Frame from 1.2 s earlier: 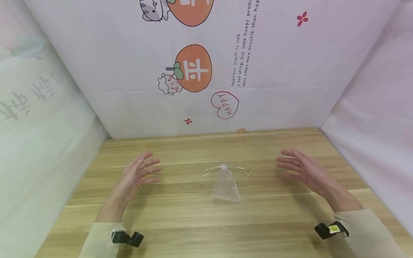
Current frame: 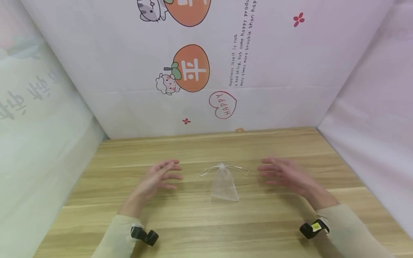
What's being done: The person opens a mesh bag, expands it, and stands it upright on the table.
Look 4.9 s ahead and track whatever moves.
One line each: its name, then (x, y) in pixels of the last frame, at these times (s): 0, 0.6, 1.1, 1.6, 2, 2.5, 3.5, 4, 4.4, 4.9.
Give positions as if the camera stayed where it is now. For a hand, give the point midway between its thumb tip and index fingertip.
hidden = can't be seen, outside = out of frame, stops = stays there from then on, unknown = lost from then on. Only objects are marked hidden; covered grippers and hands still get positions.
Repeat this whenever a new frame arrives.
white sheer mesh drawstring bag: (224, 185) (224, 185) (224, 185) (224, 185) (224, 185) (226, 187) (220, 179) stops
left hand: (181, 163) (199, 167) (211, 169) (217, 172) (221, 173) (225, 178) (218, 170) (218, 169) (218, 169) (219, 165)
right hand: (269, 161) (259, 165) (250, 169) (245, 171) (242, 173) (242, 173) (238, 165) (229, 163) (227, 164) (226, 166)

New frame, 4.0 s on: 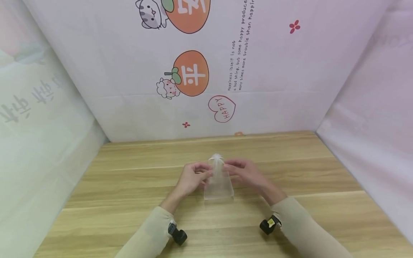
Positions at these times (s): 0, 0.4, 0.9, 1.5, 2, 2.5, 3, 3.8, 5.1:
left hand: (217, 171) (216, 171) (217, 167) (218, 164) (218, 164) (218, 164) (218, 164) (217, 163) (214, 161)

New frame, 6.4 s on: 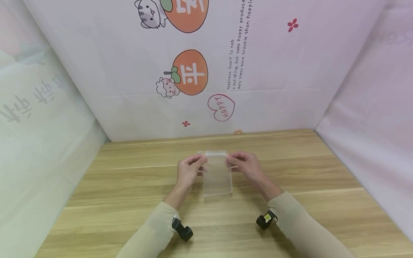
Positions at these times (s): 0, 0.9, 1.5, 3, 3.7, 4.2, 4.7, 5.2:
white sheer mesh drawstring bag: (217, 175) (217, 177) (219, 176) (219, 178) (220, 176) (221, 178) (229, 182) (226, 182)
left hand: (210, 157) (212, 158) (212, 159) (215, 160) (213, 157) (218, 154) (220, 165) (218, 166)

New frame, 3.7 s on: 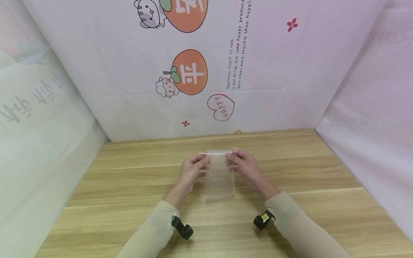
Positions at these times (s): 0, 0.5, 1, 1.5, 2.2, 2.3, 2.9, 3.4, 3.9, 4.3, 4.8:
white sheer mesh drawstring bag: (219, 176) (220, 177) (228, 182) (226, 182) (222, 182) (222, 182) (218, 182) (214, 185) stops
left hand: (213, 157) (217, 154) (219, 165) (218, 166) (215, 166) (216, 167) (215, 167) (213, 168) stops
right hand: (231, 156) (231, 158) (230, 159) (229, 160) (228, 160) (229, 160) (229, 158) (227, 169) (230, 168) (229, 169) (228, 171)

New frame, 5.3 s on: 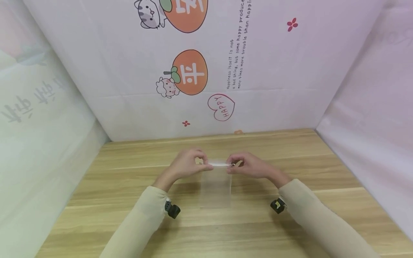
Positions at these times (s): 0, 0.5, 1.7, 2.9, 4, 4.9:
white sheer mesh drawstring bag: (216, 184) (217, 182) (216, 180) (217, 172) (217, 168) (218, 174)
left hand: (213, 168) (215, 166) (210, 158) (210, 163) (211, 171) (212, 169)
right hand: (231, 171) (232, 168) (234, 159) (232, 164) (233, 165) (239, 164)

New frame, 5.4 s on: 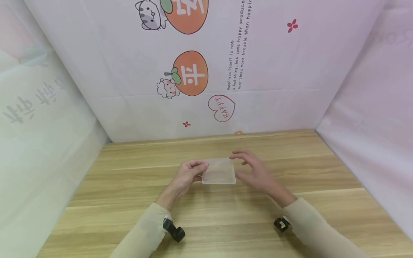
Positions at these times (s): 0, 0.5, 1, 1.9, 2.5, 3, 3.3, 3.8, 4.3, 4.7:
left hand: (212, 166) (212, 166) (211, 166) (205, 158) (212, 156) (212, 158) stops
right hand: (236, 166) (233, 170) (233, 169) (233, 161) (233, 162) (234, 156) (234, 157) (232, 158) stops

